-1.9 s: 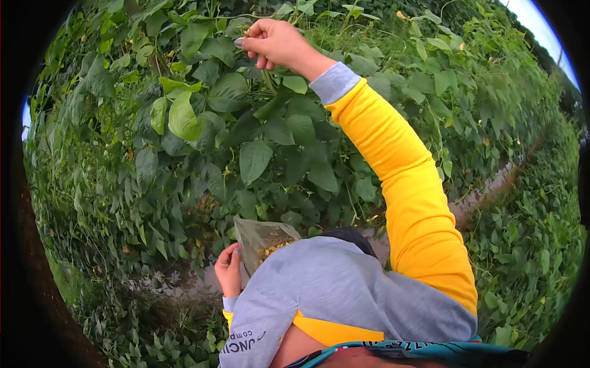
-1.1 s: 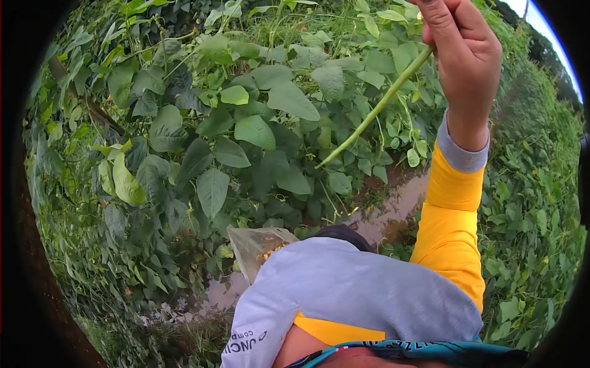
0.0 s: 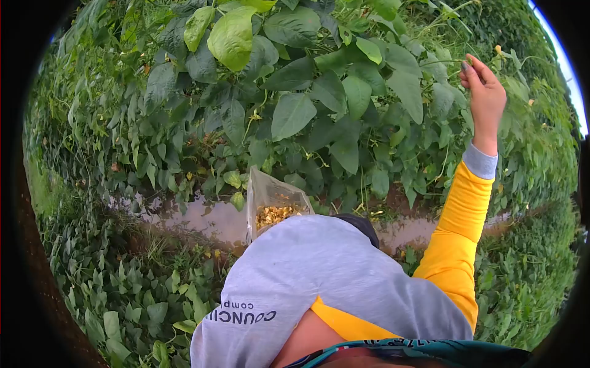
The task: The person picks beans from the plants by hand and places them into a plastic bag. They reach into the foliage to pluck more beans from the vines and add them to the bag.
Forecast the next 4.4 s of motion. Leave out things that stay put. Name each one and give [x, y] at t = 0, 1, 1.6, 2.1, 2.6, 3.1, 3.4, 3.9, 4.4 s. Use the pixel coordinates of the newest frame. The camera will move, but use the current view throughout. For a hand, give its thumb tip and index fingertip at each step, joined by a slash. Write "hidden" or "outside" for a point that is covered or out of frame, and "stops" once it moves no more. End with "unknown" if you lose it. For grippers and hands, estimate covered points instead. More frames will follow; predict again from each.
clear plastic bag of pickings: [275, 204] [271, 204] [270, 202] [271, 201] [262, 208] [242, 218] [237, 226] [239, 221] [241, 222]
left hand: [239, 267]/[239, 265] [250, 271]/[249, 269] [250, 259]/[251, 259] [249, 264]/[251, 264] [240, 264]/[239, 262] [241, 281]/[242, 278] [244, 279]/[245, 277] [239, 277]/[239, 275] [226, 271]/[225, 269]
right hand: [467, 64]/[467, 56] [370, 8]/[369, 2] [361, 17]/[362, 12] [333, 84]/[333, 76] [257, 158]/[253, 152] [269, 55]/[273, 44] [260, 29]/[259, 17] [252, 36]/[258, 13] [262, 35]/[269, 17]

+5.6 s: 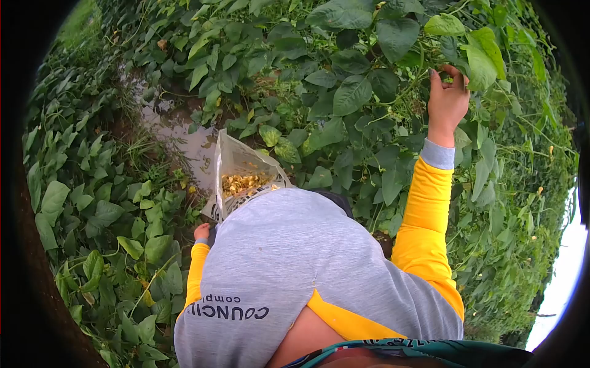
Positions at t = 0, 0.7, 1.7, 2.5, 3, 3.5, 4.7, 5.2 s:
clear plastic bag of pickings: [244, 177] [247, 174] [214, 169] [181, 122] [186, 107] [189, 43] stops
left hand: [209, 224]/[208, 223] [211, 230]/[211, 228] [184, 208]/[184, 205] [153, 108]/[155, 104] [147, 107]/[148, 104] [211, 16]/[218, 11] outside [254, 3]/outside
right hand: [433, 73]/[445, 67] [437, 80]/[441, 71] [260, 56]/[258, 50] outside outside outside outside outside

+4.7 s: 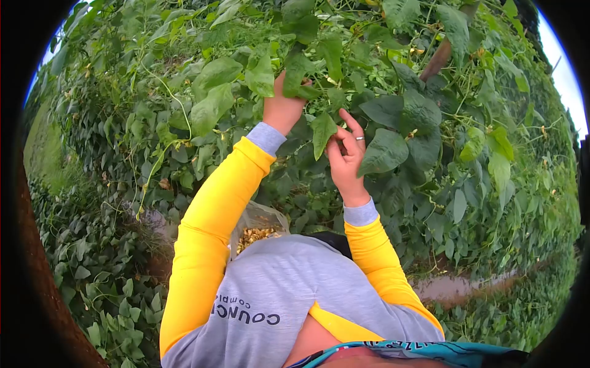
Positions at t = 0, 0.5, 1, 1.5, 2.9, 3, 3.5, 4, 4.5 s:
clear plastic bag of pickings: [258, 230] [258, 230] [252, 222] [256, 221] [251, 229] [248, 229] [231, 230] [191, 227] [165, 209]
left hand: [311, 87]/[306, 79] [280, 154]/[285, 142] [251, 232]/[257, 226] [260, 241]/[265, 233] [246, 240]/[249, 234] [244, 240]/[246, 234] [223, 229]/[222, 225] [150, 125]/[150, 118] [161, 86]/[158, 80]
right hand: [332, 140]/[329, 125] [383, 64]/[378, 47] [374, 11]/outside [391, 10]/[397, 5] [404, 5]/outside [397, 9]/outside [364, 61]/[368, 48] [196, 224]/[193, 218] [160, 215]/[158, 210]

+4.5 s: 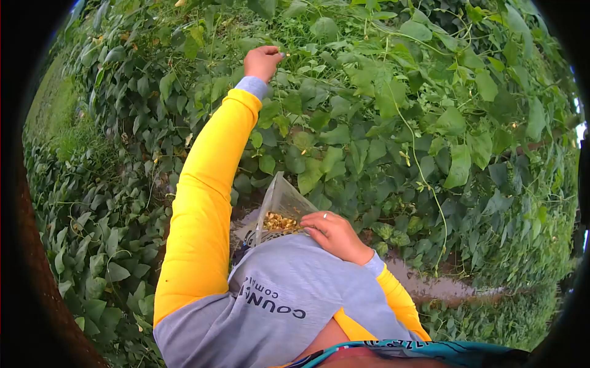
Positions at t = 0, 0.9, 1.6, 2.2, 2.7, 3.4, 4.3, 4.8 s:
clear plastic bag of pickings: [279, 212] [245, 218] [209, 218] [190, 219] [190, 219] [190, 219] [163, 184] [151, 167]
left hand: [282, 56]/[273, 47] [236, 214]/[240, 212] [181, 228]/[186, 219] [128, 74]/[128, 69] [138, 40]/[136, 42] [156, 189]/[158, 187] unknown
right hand: [309, 231]/[305, 225] [290, 194]/[289, 187] [387, 100]/[385, 99] [286, 126]/[288, 123] [246, 174]/[247, 171] [203, 98]/[202, 96] unknown

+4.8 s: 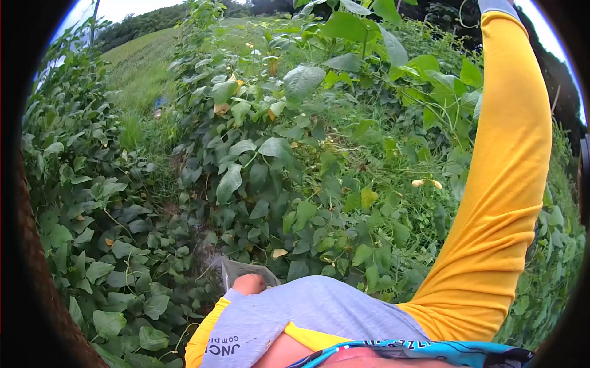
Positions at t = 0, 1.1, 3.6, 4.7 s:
clear plastic bag of pickings: [247, 273] [231, 223] [205, 185] [257, 221]
left hand: [260, 285]/[261, 282] [242, 232]/[242, 232] [191, 167]/[191, 168] [269, 224]/[278, 223]
right hand: outside outside [234, 7]/[234, 4] [324, 205]/[334, 199]

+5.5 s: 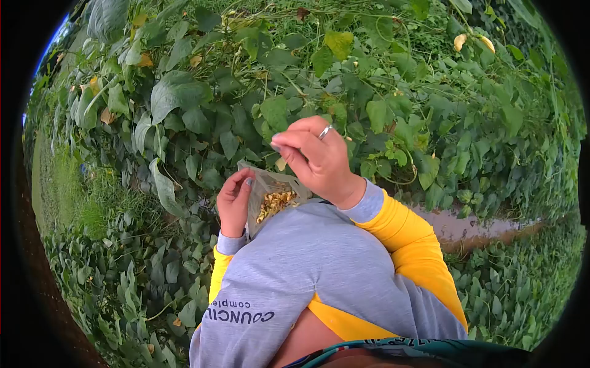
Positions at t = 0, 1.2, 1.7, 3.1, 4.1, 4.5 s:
clear plastic bag of pickings: [275, 195] [303, 189] [303, 189] [214, 210] [240, 204] [236, 207]
left hand: [248, 181]/[247, 169] [351, 61]/[348, 56] [356, 68]/[354, 66] [210, 223]/[212, 216] [226, 208]/[224, 204] [221, 199]/[216, 192]
right hand: [281, 148]/[280, 139] [384, 214]/[384, 210] [378, 199]/[376, 194] [300, 57]/[300, 55] [273, 122]/[271, 117] [234, 193]/[231, 188]

